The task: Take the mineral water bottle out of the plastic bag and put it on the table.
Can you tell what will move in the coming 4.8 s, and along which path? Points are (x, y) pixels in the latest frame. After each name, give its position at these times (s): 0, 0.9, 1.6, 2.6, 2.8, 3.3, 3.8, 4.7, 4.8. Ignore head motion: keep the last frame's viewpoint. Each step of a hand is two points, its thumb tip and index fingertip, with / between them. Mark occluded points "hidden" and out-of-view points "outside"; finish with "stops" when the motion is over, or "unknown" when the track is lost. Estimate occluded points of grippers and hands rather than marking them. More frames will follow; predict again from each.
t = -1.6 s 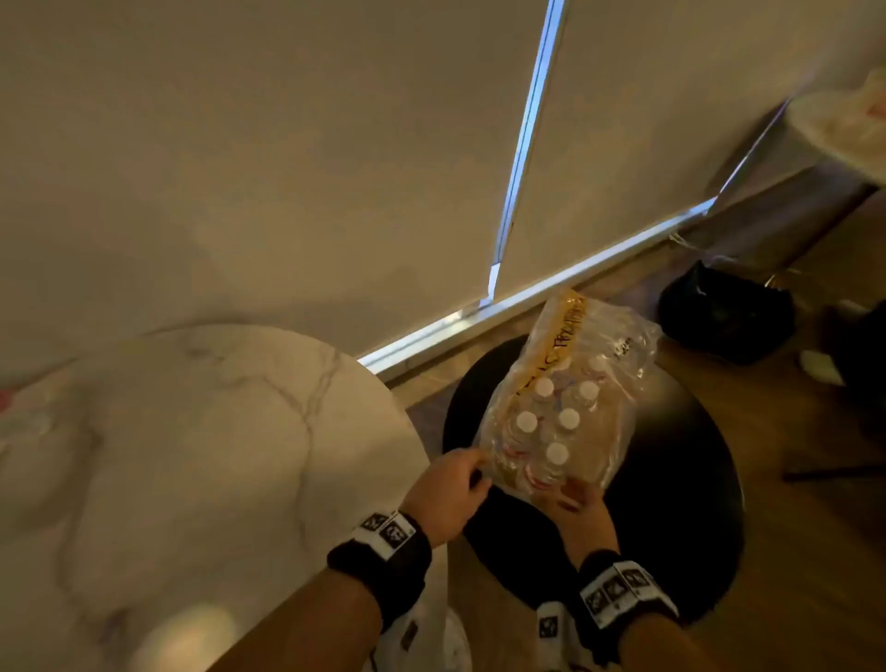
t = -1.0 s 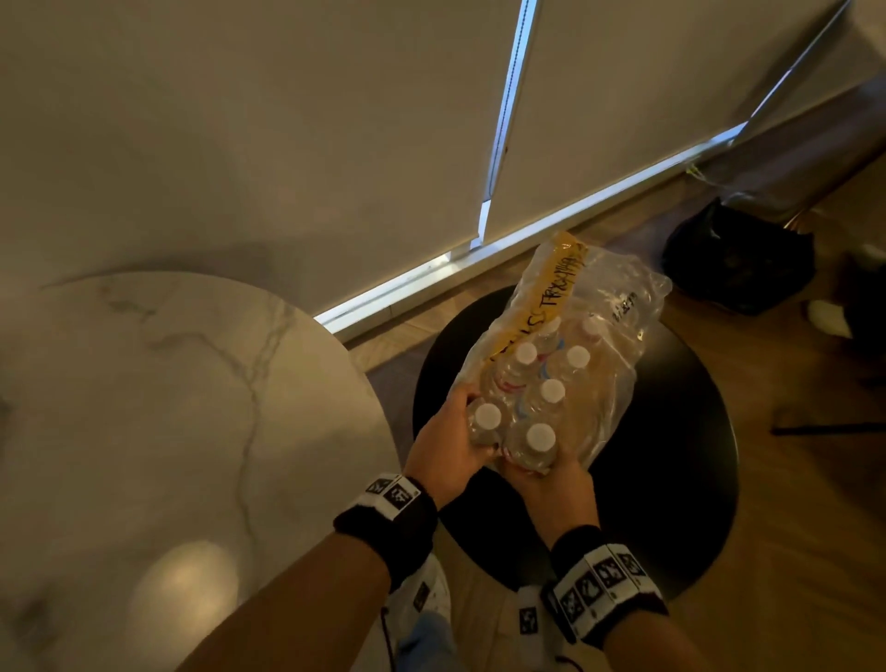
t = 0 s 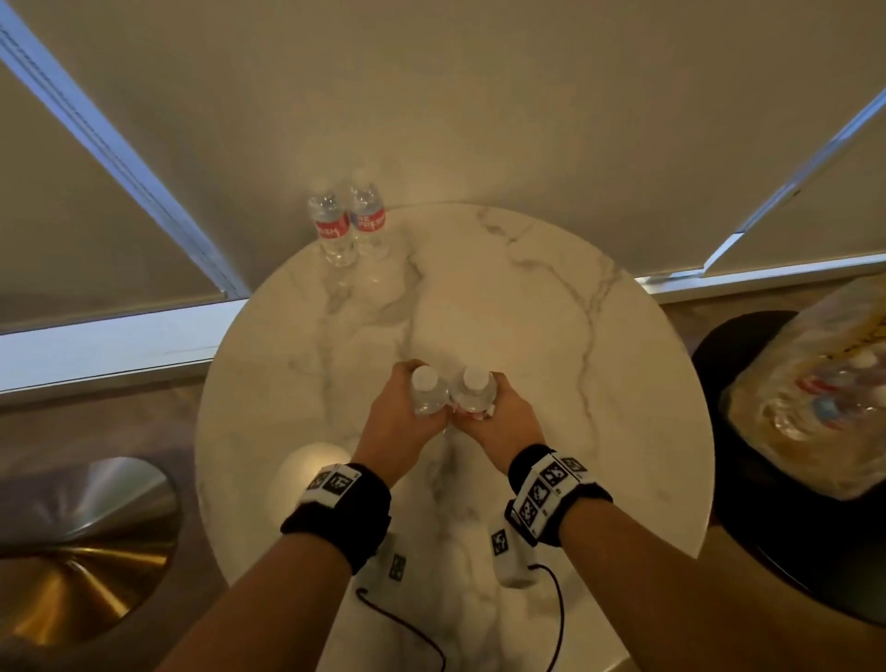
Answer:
small clear water bottle: (839, 371) (839, 371) (856, 384) (426, 447) stops
small clear water bottle: (853, 409) (853, 409) (885, 419) (475, 448) stops
small clear water bottle: (818, 368) (818, 368) (818, 368) (818, 368) (818, 368) (818, 368) (807, 372) (669, 472) (591, 506)
small clear water bottle: (875, 390) (875, 390) (875, 390) (875, 390) (875, 390) (875, 390) (878, 390) (755, 498) (671, 526)
left hand: (454, 410)/(427, 370) (811, 413)/(806, 411) (857, 412)/(871, 364) (453, 475)/(423, 429) (455, 500)/(434, 462) (663, 505)/(667, 495) (868, 375)/(857, 358) (728, 509)/(712, 455) (632, 543)/(621, 490)
right hand: (451, 415)/(472, 381) (841, 425)/(859, 427) (862, 423)/(877, 406) (456, 483)/(476, 441) (475, 499)/(494, 445) (824, 452)/(813, 453) (862, 382)/(881, 386) (733, 525)/(746, 469) (650, 558)/(658, 501)

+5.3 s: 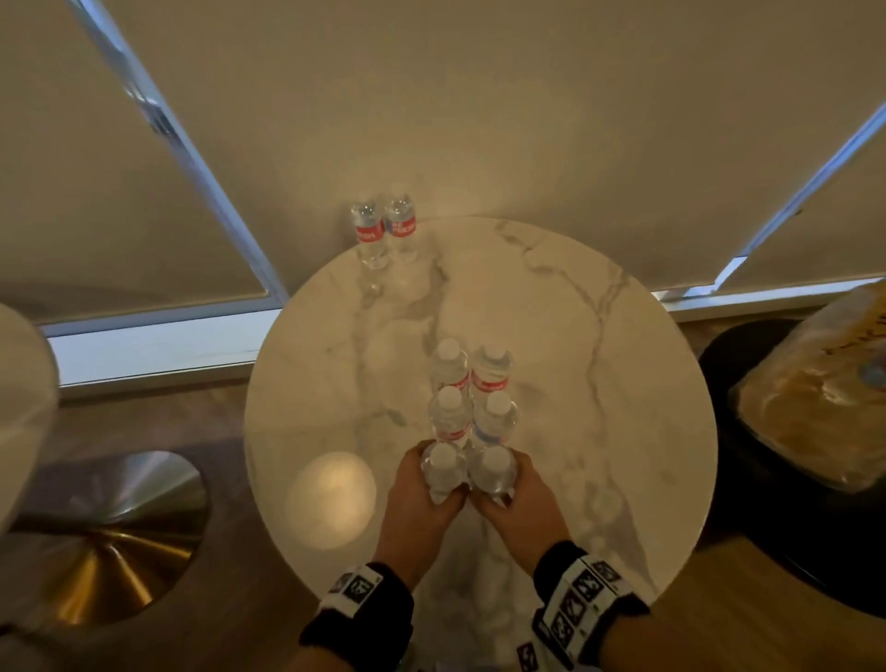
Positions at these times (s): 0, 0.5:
left hand: (470, 482)/(450, 450) (520, 555)/(530, 545)
right hand: (467, 494)/(491, 454) (662, 508)/(662, 501)

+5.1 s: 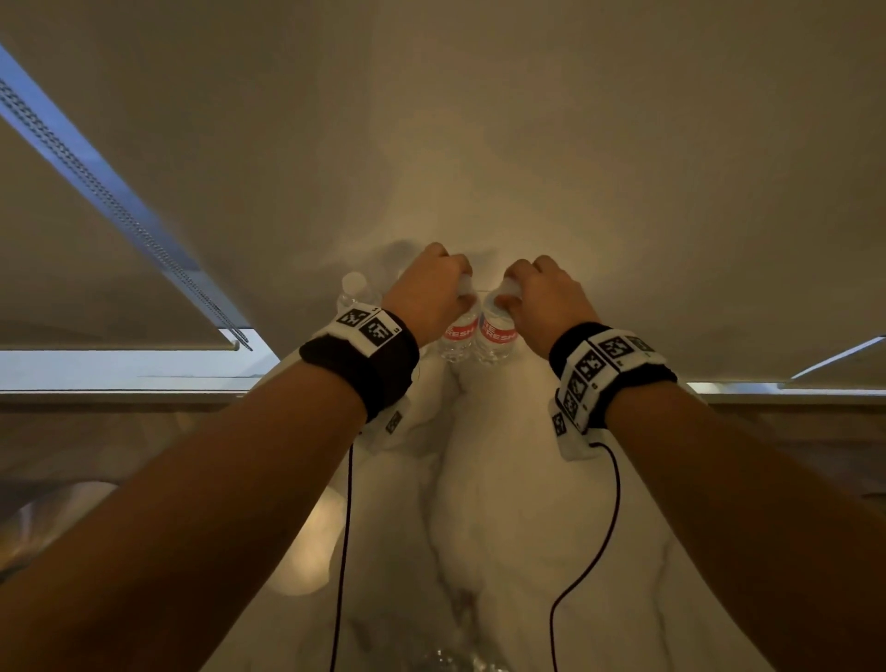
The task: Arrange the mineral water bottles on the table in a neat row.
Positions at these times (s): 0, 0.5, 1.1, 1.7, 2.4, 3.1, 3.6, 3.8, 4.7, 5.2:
small clear water bottle: outside outside outside (375, 413) (365, 355) stops
small clear water bottle: outside outside outside (437, 424) (407, 347) stops
small clear water bottle: outside outside outside hidden hidden outside (465, 552) (479, 441) (458, 366) (459, 371)
small clear water bottle: outside outside outside hidden hidden outside (543, 549) (536, 442) (502, 361) (506, 367)
left hand: (474, 299)/(468, 272) (450, 429)/(446, 400) outside (379, 395)/(369, 373) (370, 354)/(344, 310) outside (478, 584)/(490, 542) (500, 441)/(498, 410) (466, 363)/(455, 318) outside
right hand: (501, 298)/(511, 279) (543, 479)/(548, 436) outside (424, 411)/(437, 389) (402, 368)/(430, 322) outside (557, 571)/(552, 527) (545, 434)/(558, 411) (518, 379)/(548, 346) outside

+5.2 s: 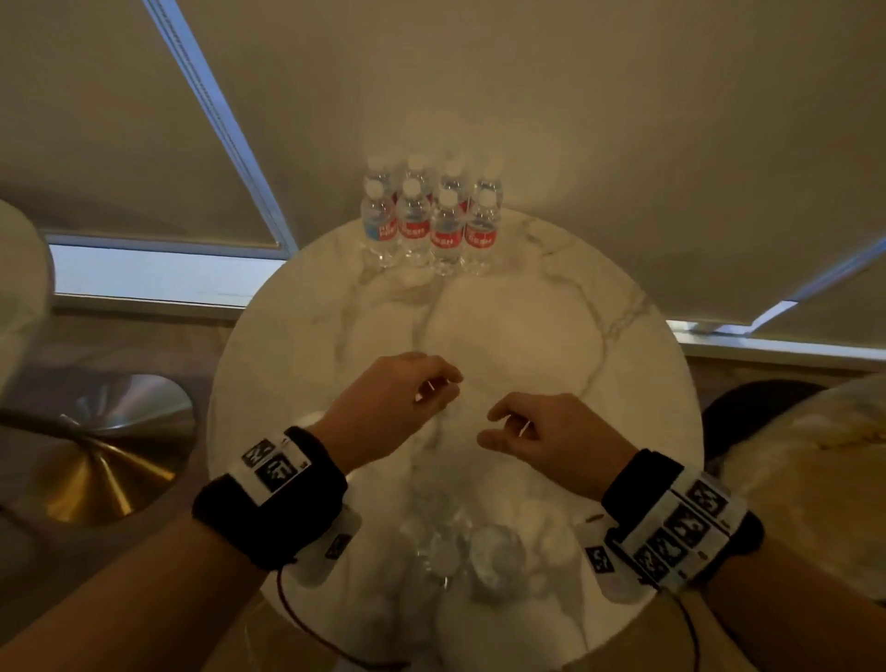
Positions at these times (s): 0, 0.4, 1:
small clear water bottle: (443, 551) (451, 548) (497, 368)
small clear water bottle: (496, 556) (502, 558) (558, 410)
left hand: (457, 389)/(462, 383) (468, 614)/(474, 550) (525, 355)/(523, 341)
right hand: (479, 436)/(488, 422) (484, 589)/(481, 546) (571, 390)/(569, 377)

